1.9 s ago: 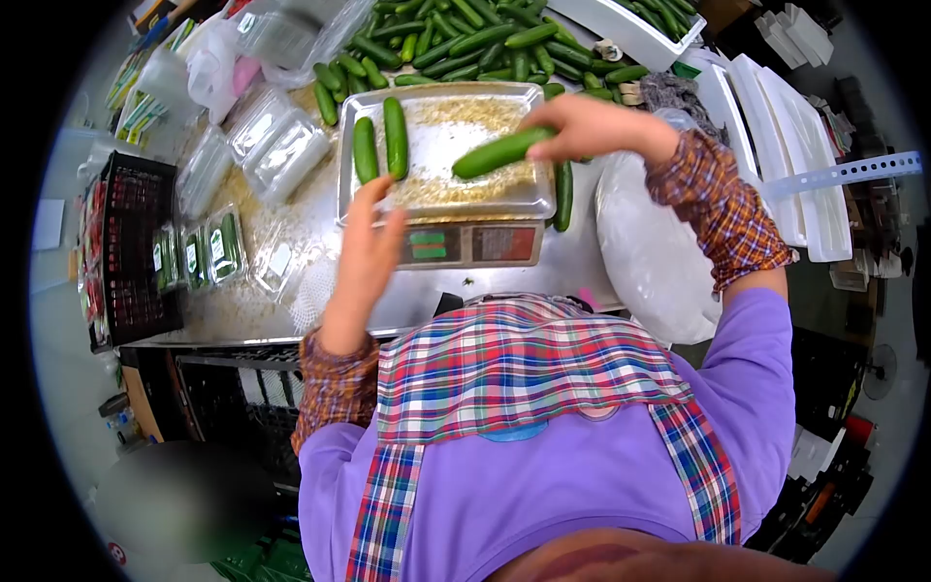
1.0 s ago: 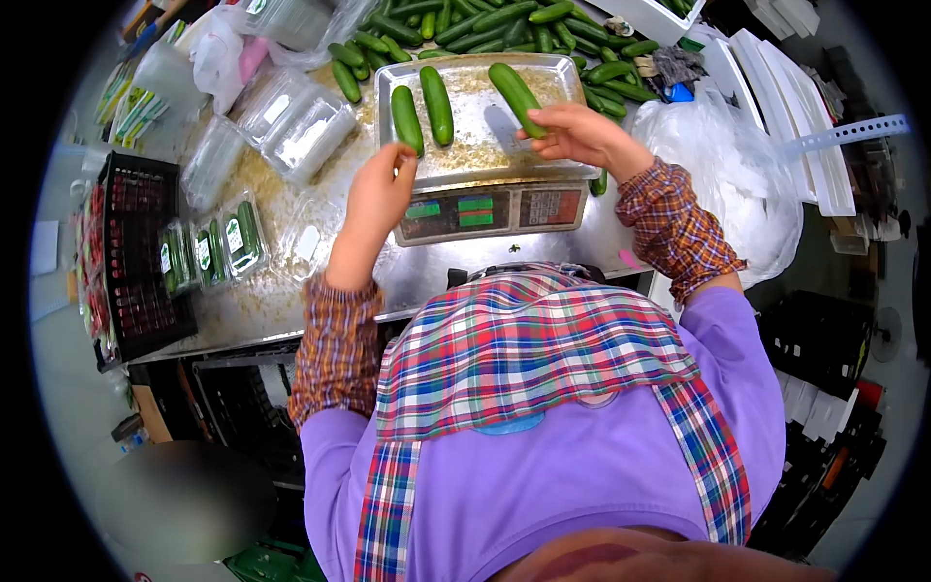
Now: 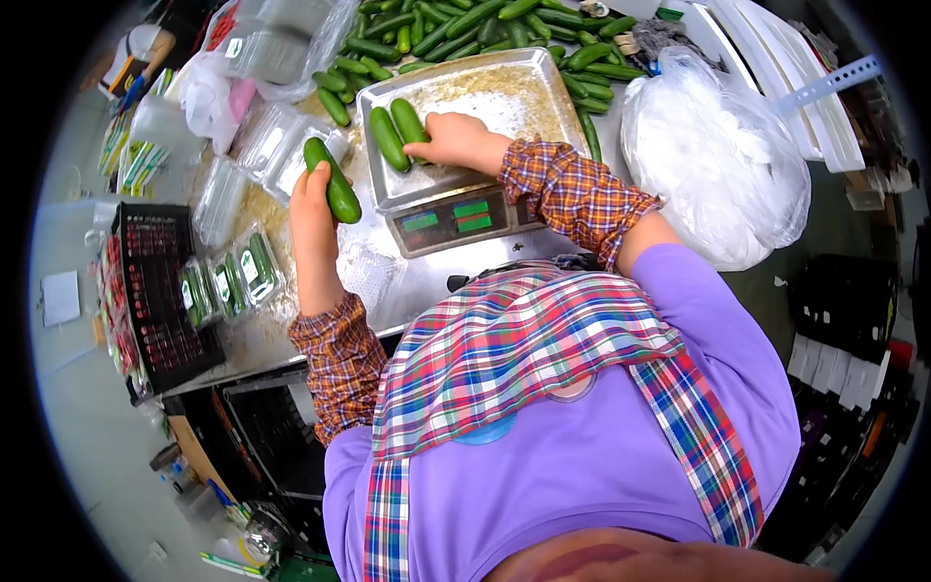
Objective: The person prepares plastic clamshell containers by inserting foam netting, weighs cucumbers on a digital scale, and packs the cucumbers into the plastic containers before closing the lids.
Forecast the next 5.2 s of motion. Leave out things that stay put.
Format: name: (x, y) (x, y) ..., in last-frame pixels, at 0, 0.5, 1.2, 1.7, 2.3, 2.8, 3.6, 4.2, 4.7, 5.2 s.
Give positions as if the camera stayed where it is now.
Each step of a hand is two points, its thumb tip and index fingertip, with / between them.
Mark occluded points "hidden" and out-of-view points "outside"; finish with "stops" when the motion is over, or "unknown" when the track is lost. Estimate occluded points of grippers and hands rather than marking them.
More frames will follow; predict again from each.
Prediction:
long green cucumber: (332, 180) (323, 242) (409, 164) (558, 96) (575, 40) (559, 60) (559, 60) hidden hidden hidden
dark green cucumber: hidden hidden hidden hidden hidden hidden hidden outside (461, 94) (447, 117)
left hand: (322, 162)/(336, 164) (308, 234)/(318, 225) (382, 158)/(383, 141) (409, 150)/(393, 144) (433, 124)/(415, 108) (392, 118)/(384, 111) (374, 131)/(366, 125) (371, 147)/(354, 139) (406, 140)/(376, 138) (436, 168)/(421, 82)
right hand: (410, 152)/(439, 138) (442, 130)/(456, 137) (425, 149)/(414, 135) (542, 72)/(544, 93) (568, 36)/(572, 27) (568, 22)/(572, 13) (586, 25)/(585, 21) outside (440, 98)/(462, 105) (426, 99)/(459, 110)

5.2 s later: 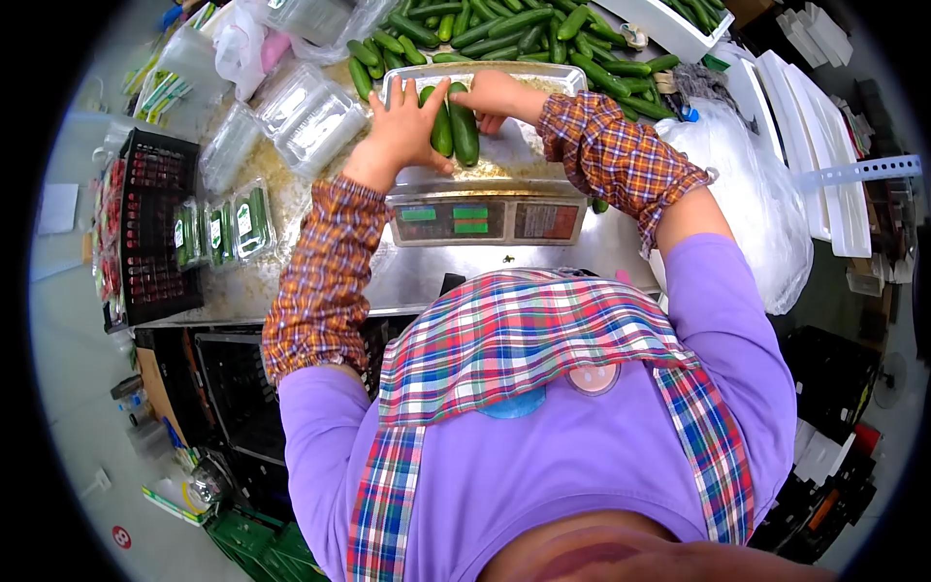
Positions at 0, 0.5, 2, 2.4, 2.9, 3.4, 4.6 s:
short green cucumber: (418, 120) (418, 120) (418, 120) (418, 120) (435, 120) (491, 120) (343, 288)
plump green cucumber: (438, 122) (450, 121) (611, 100) (638, 98) (641, 123) (642, 145) (642, 145)
dark green cucumber: (463, 124) (514, 131) (514, 131) (514, 131) (514, 131) (528, 124) (327, 281)
left hand: (442, 167)/(447, 80) (450, 170)/(462, 89) (443, 95)/(429, 78) (421, 97)/(406, 107) (448, 114)/(416, 116) (492, 108)/(478, 116) (275, 316)/(276, 308)
right hand: (449, 97)/(479, 115) (497, 129)/(502, 126) (610, 73)/(592, 82) (638, 81)/(631, 91) (648, 118)/(665, 101) (530, 106)/(542, 106) (362, 272)/(324, 268)

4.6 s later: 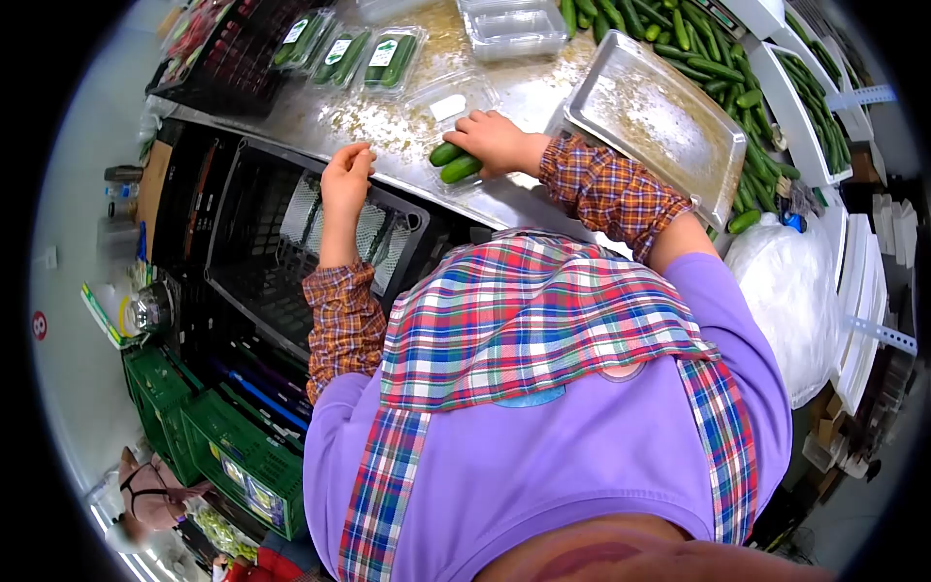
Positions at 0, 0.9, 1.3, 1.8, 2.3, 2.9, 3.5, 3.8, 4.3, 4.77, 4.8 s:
short green cucumber: (463, 167) (478, 159) (478, 159) (478, 159) (451, 142) (453, 137) (462, 135) (441, 112) (370, 47) (335, 49) (337, 50)
dark green cucumber: (449, 151) (472, 138) (472, 138) (472, 138) (449, 122) (451, 117) (462, 117) (439, 97) (355, 41) (323, 47) (325, 47)
clear labeled clamshell container: (457, 128) (462, 123) (466, 120) (455, 131) (451, 135) (452, 130) (462, 126) (440, 108) (365, 47) (332, 51) (333, 51)
left hand: (368, 151)/(370, 146) (411, 106)/(412, 110) (384, 93)/(411, 98) (430, 161)/(421, 139) (410, 167)/(394, 133) (414, 166)/(402, 132) (419, 159)/(412, 139) (396, 109)/(408, 114) (333, 68)/(348, 71) (313, 67)/(324, 74) (314, 67)/(324, 76)
right hand: (482, 167)/(450, 139) (522, 176)/(534, 164) (519, 164)/(513, 165) (503, 137)/(507, 139) (499, 150)/(500, 151) (497, 150)/(499, 151) (504, 154)/(507, 151) (494, 130)/(497, 125) (478, 108)/(472, 103) (497, 145)/(491, 141) (497, 147)/(491, 142)

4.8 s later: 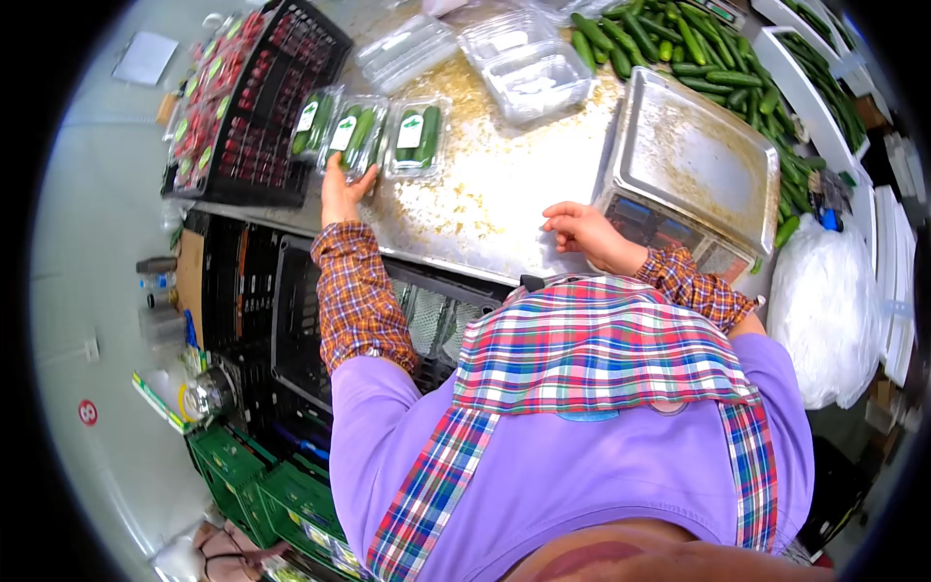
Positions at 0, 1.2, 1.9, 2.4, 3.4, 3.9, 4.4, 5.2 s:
clear labeled clamshell container: (529, 68) (545, 65) (536, 60) (588, 45) hidden hidden hidden hidden
white foam netting: hidden hidden hidden hidden (725, 302) (756, 335) (747, 331) (749, 382)
left hand: (337, 153)/(349, 158) (546, 88)/(541, 75) (549, 71)/(540, 69) (609, 66)/(603, 54) (740, 271)/(740, 255) (776, 326)/(771, 311) (764, 310)/(755, 309) (755, 382)/(736, 369)
right hand: (552, 222)/(544, 216) (836, 279)/(838, 266) (852, 331)/(855, 320) (879, 322)/(879, 322) (749, 295)/(750, 279) (771, 323)/(767, 314) (767, 323)/(765, 313) (761, 389)/(740, 386)

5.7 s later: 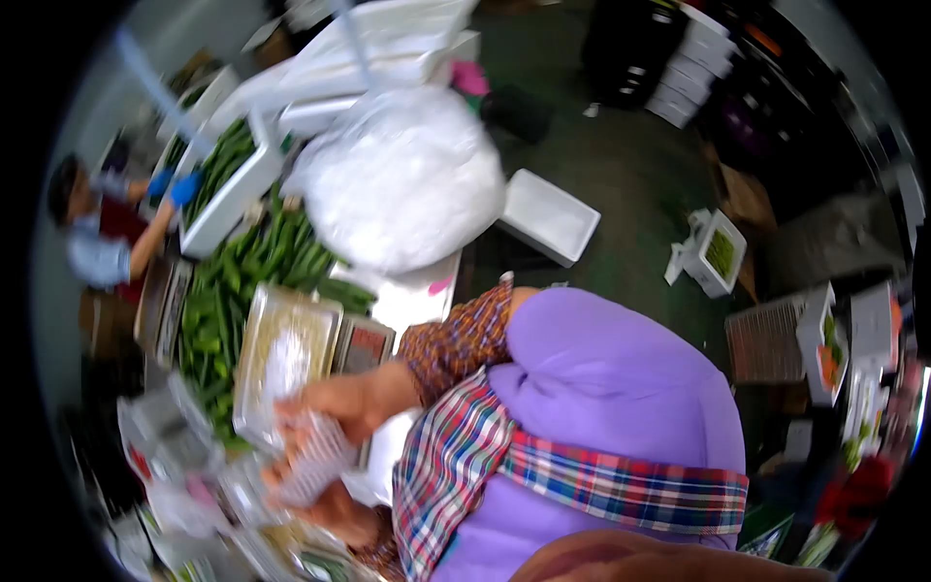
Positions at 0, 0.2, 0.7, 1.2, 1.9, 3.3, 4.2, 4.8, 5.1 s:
white foam netting: (314, 458) (298, 450) (313, 521) (346, 511) (354, 504) (349, 499) stops
left hand: (273, 500)/(270, 457) (284, 498)/(274, 477) (333, 553)/(324, 559) (365, 520)/(365, 521) (364, 505)/(356, 505) (341, 492)/(340, 496) (209, 367)/(200, 361) (209, 372)/(204, 377) (208, 359)/(210, 370)
right hand: (277, 407)/(290, 432) (295, 399)/(284, 398) (288, 482)/(277, 472) (321, 502)/(315, 506) (341, 503)/(340, 502) (252, 250)/(240, 240) (261, 274)/(252, 260) stops

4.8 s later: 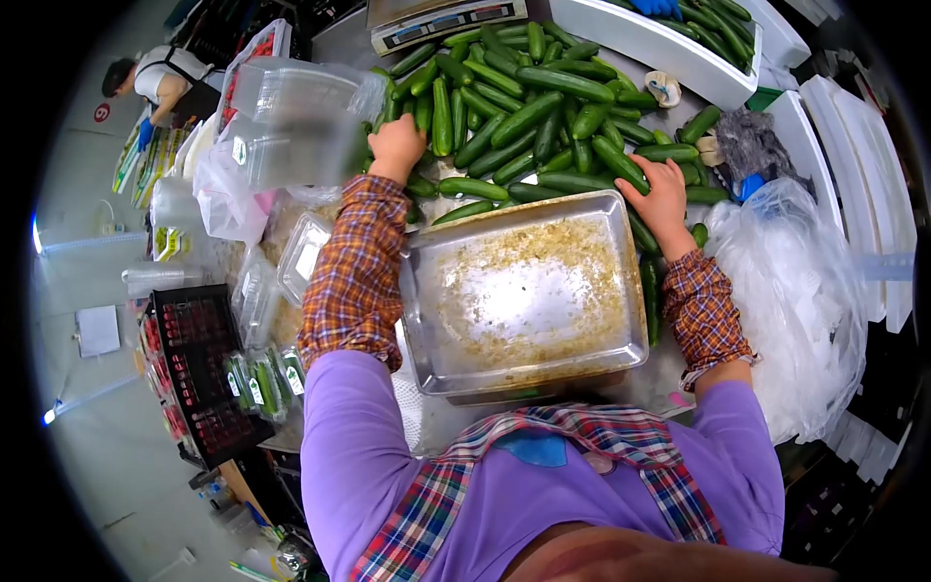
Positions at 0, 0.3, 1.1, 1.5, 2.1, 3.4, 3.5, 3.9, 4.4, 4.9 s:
thick dark green cucumber: hidden hidden hidden hidden hidden (405, 64) (396, 95) (450, 272) (467, 314) (496, 331)
light green cucumber: hidden hidden (470, 35) (470, 35) (470, 35) (474, 5) (484, 19) (554, 213) (591, 279) (514, 302)
left hand: (419, 132)/(407, 126) (433, 116)/(419, 124) (479, 88)/(476, 62) (424, 54)/(423, 51) (474, 38)/(445, 44) (431, 11)/(440, 35) (423, 26)/(447, 54) (493, 193)/(520, 236) (445, 253)/(483, 261) (478, 270)/(489, 263)
right hand: (621, 179)/(633, 158) (624, 178)/(635, 157) (623, 180)/(636, 158) (624, 179)/(637, 159) (625, 178)/(637, 154) (627, 175)/(641, 155) (625, 170)/(639, 151) (605, 206)/(597, 159) (592, 256)/(562, 256) (515, 326)/(516, 276)

